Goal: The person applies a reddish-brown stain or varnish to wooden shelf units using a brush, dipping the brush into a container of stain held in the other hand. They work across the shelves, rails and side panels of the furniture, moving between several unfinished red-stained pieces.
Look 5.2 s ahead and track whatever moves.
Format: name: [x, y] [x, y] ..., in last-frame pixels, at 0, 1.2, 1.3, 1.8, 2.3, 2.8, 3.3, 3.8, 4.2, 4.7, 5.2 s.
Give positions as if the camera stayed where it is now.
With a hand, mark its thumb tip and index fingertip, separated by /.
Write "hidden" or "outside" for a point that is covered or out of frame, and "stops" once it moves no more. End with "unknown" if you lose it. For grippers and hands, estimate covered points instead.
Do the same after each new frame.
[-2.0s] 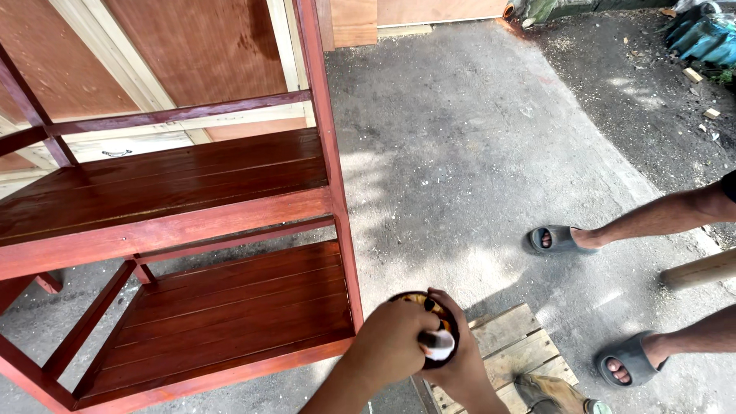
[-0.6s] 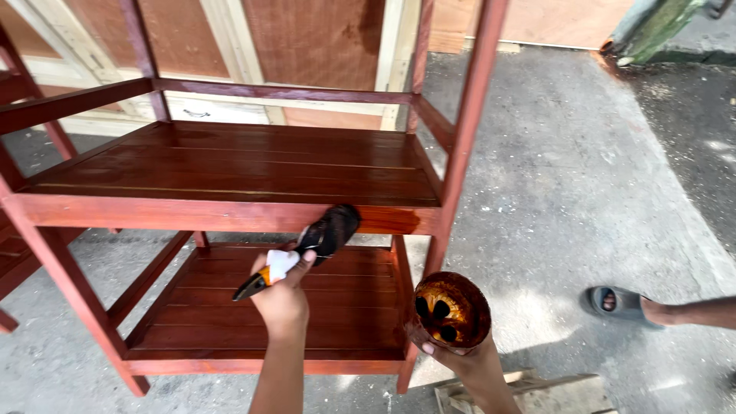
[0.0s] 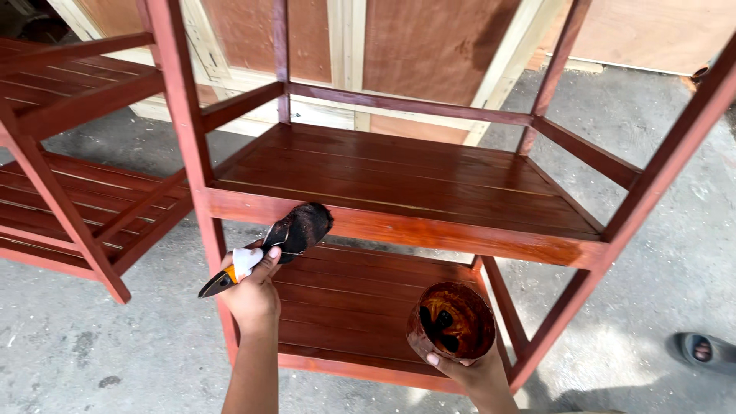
cloth-wrapped paintbrush with black and orange handle: [267, 251] [265, 257] [315, 265] [523, 297] [539, 309] [595, 311] [462, 281] [183, 257] [209, 259] [214, 244] [507, 287]
cut plastic stain container: [453, 323] [455, 346] [483, 350] [599, 387] [647, 385] [658, 381] [596, 369] [452, 335] [425, 339] [471, 390] outside
left hand: [274, 252]/[255, 251] [281, 253]/[267, 252] [330, 262]/[316, 258] [537, 294]/[526, 290] [553, 306]/[540, 298] [614, 313]/[601, 308] [471, 281]/[457, 272] [191, 253]/[173, 259] [222, 256]/[206, 253] [229, 239]/[213, 245] [527, 286]/[512, 286]
right hand: [432, 355]/[458, 310] [432, 374]/[461, 329] [459, 379]/[482, 339] outside/[593, 375] [627, 411]/[641, 374] [634, 405]/[648, 370] [571, 395]/[588, 359] [429, 367]/[446, 328] [403, 368]/[428, 327] outside/[478, 365] outside/[570, 409]

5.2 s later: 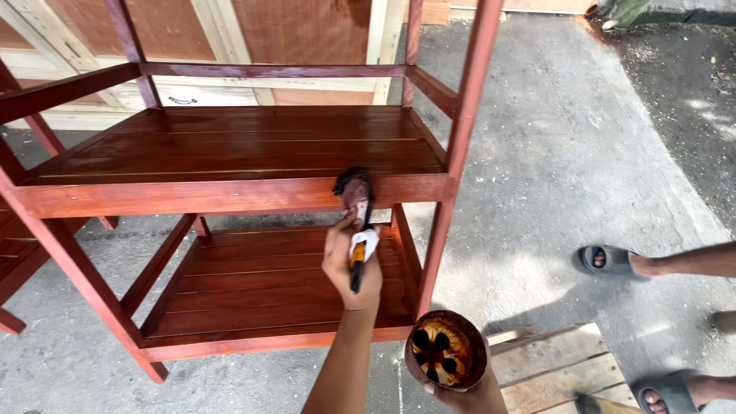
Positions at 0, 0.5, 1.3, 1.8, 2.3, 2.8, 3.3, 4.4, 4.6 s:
cloth-wrapped paintbrush with black and orange handle: [360, 230] [343, 269] [348, 242] [353, 241] [368, 236] [272, 238] [377, 297] [223, 333] [240, 329]
cut plastic stain container: [446, 352] [489, 335] [419, 356] [407, 358] [410, 374] [422, 389] [425, 411] [421, 400] [415, 393]
left hand: [378, 226]/[363, 228] [351, 262]/[342, 264] [357, 238]/[353, 239] [360, 238]/[353, 236] [373, 234]/[364, 231] [276, 236]/[270, 235] [383, 294]/[378, 293] [234, 328]/[217, 332] [254, 325]/[241, 327]
right hand: [429, 382]/[458, 329] [470, 362]/[493, 327] [396, 372]/[432, 339] [394, 376]/[431, 351] [393, 389]/[432, 364] [395, 402]/[435, 380] outside/[433, 410] outside/[437, 383] outside/[433, 378]

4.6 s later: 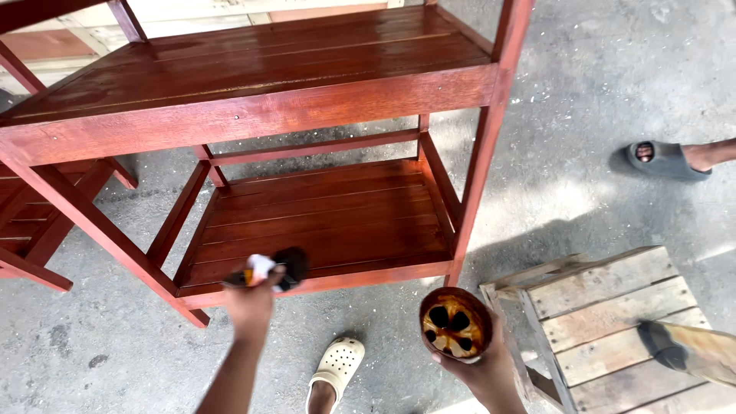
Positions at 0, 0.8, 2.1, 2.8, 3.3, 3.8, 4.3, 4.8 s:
cloth-wrapped paintbrush with black and orange handle: [267, 271] [533, 370] outside outside hidden outside outside [505, 24]
cut plastic stain container: [455, 324] [515, 351] [590, 102] [606, 0] outside outside [628, 90] [616, 187]
left hand: [281, 266]/[268, 270] [525, 381]/[532, 368] outside unknown
right hand: [437, 354]/[475, 309] [486, 383]/[528, 315] [547, 136]/[610, 80] [566, 26]/outside outside [598, 1]/outside [588, 130]/[663, 60] [583, 222]/[634, 164]

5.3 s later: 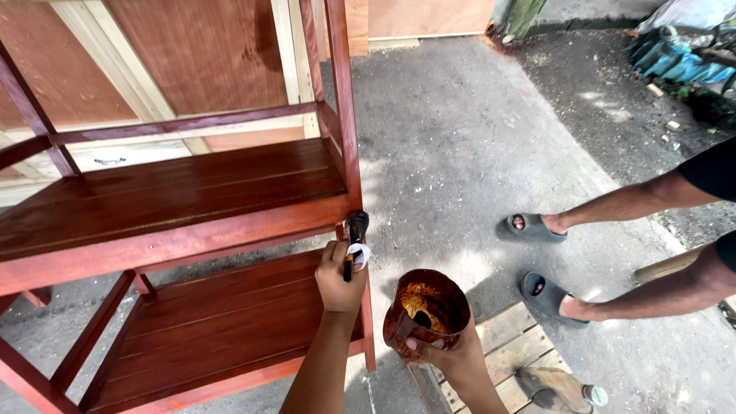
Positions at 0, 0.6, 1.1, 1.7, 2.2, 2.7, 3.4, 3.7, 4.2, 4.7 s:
cloth-wrapped paintbrush with black and orange handle: [357, 248] [363, 323] [367, 362] [373, 400] outside outside outside outside outside outside
cut plastic stain container: [428, 314] [420, 369] [422, 404] outside outside outside outside outside outside [18, 358]
left hand: [360, 253]/[351, 244] [361, 330]/[356, 316] [368, 371]/[363, 350] [374, 399]/[370, 385] outside outside outside outside outside outside
right hand: [411, 341]/[435, 298] [404, 397]/[423, 358] outside/[427, 393] outside outside outside/[355, 405] outside outside outside outside/[37, 330]

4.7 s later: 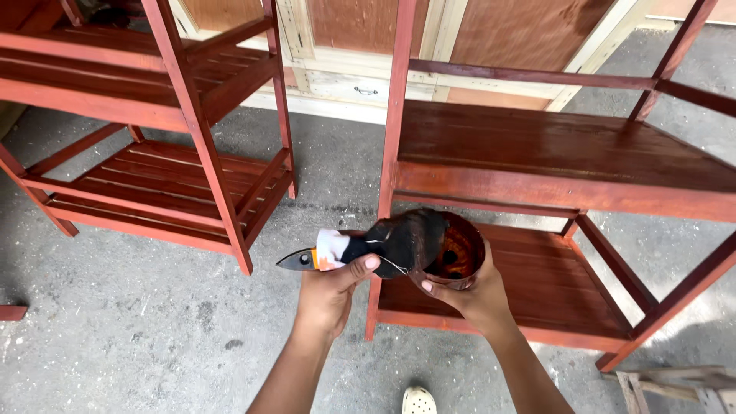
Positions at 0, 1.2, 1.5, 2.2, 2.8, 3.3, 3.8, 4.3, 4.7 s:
cloth-wrapped paintbrush with black and orange handle: [361, 247] outside outside outside [356, 78] [362, 163] [362, 196] [360, 241] [359, 274]
cut plastic stain container: [450, 252] [488, 59] [488, 82] [467, 150] [443, 237] [421, 295] [424, 338] [425, 359] [427, 362]
left hand: [374, 263]/[365, 241] outside outside outside [368, 76]/[358, 68] [372, 168]/[360, 155] [372, 197]/[359, 194] [368, 244]/[358, 235] [366, 277]/[358, 266]
right hand: [427, 283]/[458, 233] [474, 86]/[495, 40] [473, 110]/[495, 66] [449, 181]/[481, 137] [424, 264]/[456, 225] [401, 321]/[430, 289] [402, 364]/[426, 335] [401, 386]/[423, 358] [405, 387]/[427, 360]

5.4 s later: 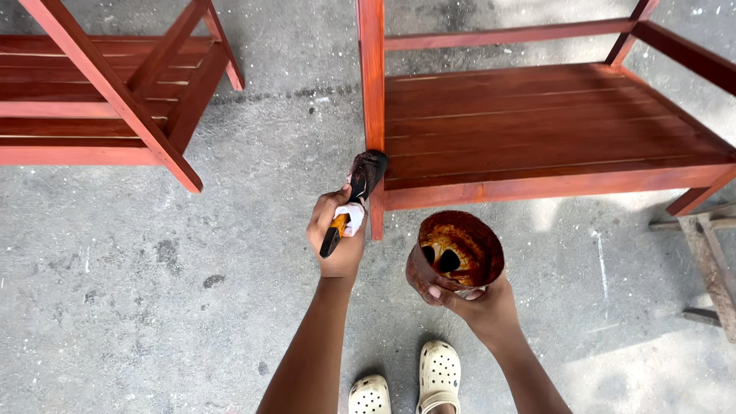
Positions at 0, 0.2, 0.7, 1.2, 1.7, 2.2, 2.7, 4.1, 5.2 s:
cloth-wrapped paintbrush with black and orange handle: [352, 206] [352, 220] [354, 265] [359, 285] [358, 252] [432, 192] [416, 149] [418, 188] [446, 161]
cut plastic stain container: [455, 255] [447, 267] [458, 287] [459, 300] [487, 260] [555, 217] [604, 139] [623, 132] [615, 143]
left hand: [360, 203]/[350, 187] [362, 216]/[350, 203] [363, 260]/[353, 250] [365, 289]/[358, 276] [368, 256]/[359, 238] [432, 194]/[431, 182] [416, 156]/[417, 147] [429, 188]/[423, 186] [447, 174]/[438, 163]
right hand: [433, 291]/[452, 255] [425, 304]/[449, 264] [437, 323]/[452, 286] [437, 333]/[462, 289] [464, 292]/[496, 244] [545, 255]/[559, 202] [598, 178]/[603, 124] [626, 174]/[615, 128] [613, 183]/[600, 155]

